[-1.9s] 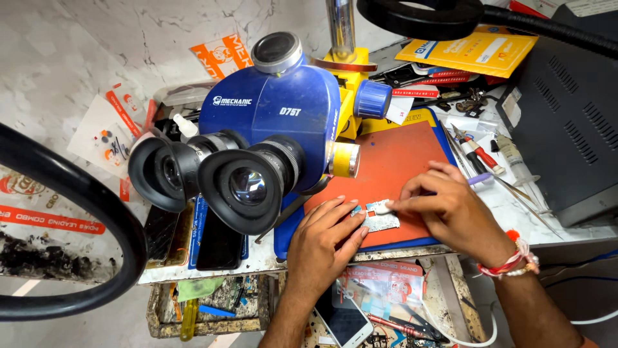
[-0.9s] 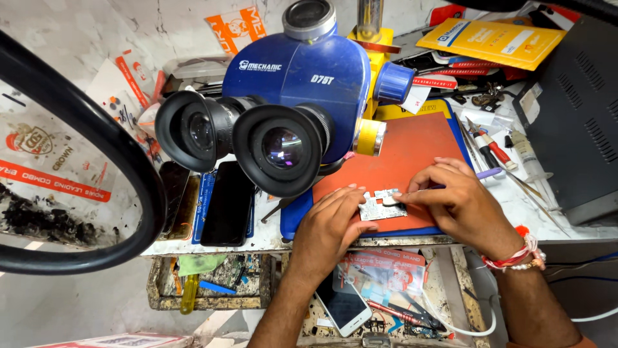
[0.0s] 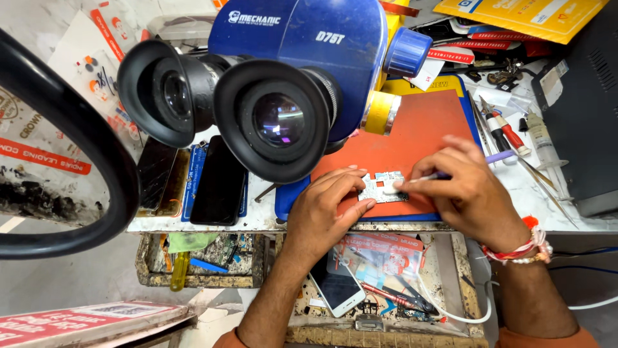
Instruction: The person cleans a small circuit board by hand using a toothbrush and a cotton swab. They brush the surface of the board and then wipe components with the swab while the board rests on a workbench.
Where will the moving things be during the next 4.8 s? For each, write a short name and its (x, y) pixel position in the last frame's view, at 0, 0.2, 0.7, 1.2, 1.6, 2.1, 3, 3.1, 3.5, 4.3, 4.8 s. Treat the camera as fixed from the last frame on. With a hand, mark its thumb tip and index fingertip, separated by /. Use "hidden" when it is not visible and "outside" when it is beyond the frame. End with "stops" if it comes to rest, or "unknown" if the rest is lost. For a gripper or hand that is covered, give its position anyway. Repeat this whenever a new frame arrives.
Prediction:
purple and white toothbrush: (447, 173) (449, 169) (447, 171) (441, 173) (439, 175) (437, 174) (434, 179) (441, 170) (434, 178) (435, 177) (438, 173)
right hand: (431, 188)/(400, 186) (425, 185)/(403, 185) (428, 186)/(402, 188) (425, 190)/(399, 191) (425, 186)/(399, 186) (419, 185)/(398, 185) (419, 183)/(398, 188) (420, 177)/(401, 177) (418, 183)/(397, 188) stops

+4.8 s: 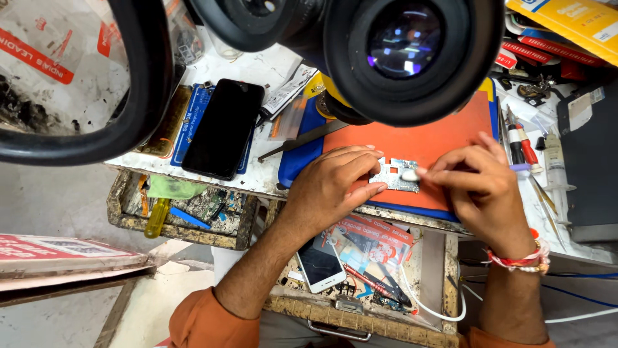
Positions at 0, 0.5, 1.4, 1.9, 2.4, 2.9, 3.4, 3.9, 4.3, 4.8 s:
left hand: (383, 190)/(375, 166) (384, 191)/(374, 168) (382, 190)/(372, 171) (383, 189)/(372, 173) (383, 189)/(371, 171) (382, 189)/(370, 173) (382, 189)/(367, 175) stops

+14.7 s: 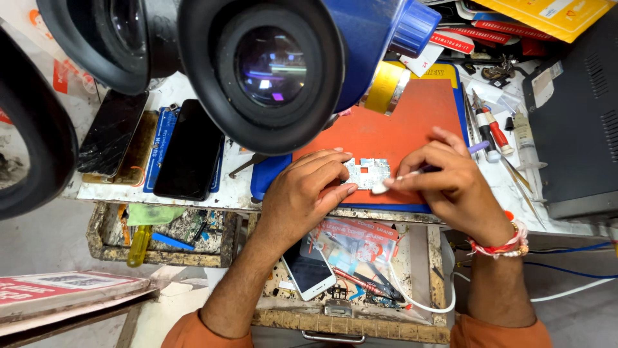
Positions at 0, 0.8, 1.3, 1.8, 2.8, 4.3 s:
left hand: (354, 190)/(339, 182) (355, 192)/(339, 182) (355, 191)/(339, 182) (354, 191)/(339, 183) (354, 192)/(337, 183) (354, 192)/(351, 165)

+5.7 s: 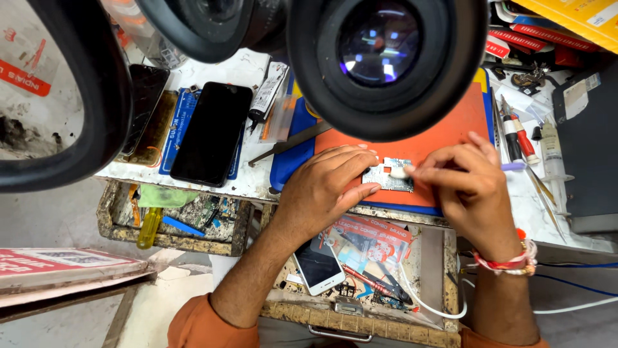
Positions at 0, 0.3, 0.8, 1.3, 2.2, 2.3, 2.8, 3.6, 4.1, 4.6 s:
left hand: (377, 191)/(374, 159) (385, 218)/(372, 166) (390, 220)/(396, 146) (390, 217)/(399, 150) (389, 196)/(398, 134) (383, 196)/(398, 131) (388, 194)/(393, 128) (388, 195)/(395, 132) (386, 196)/(397, 135) (356, 256)/(346, 248)

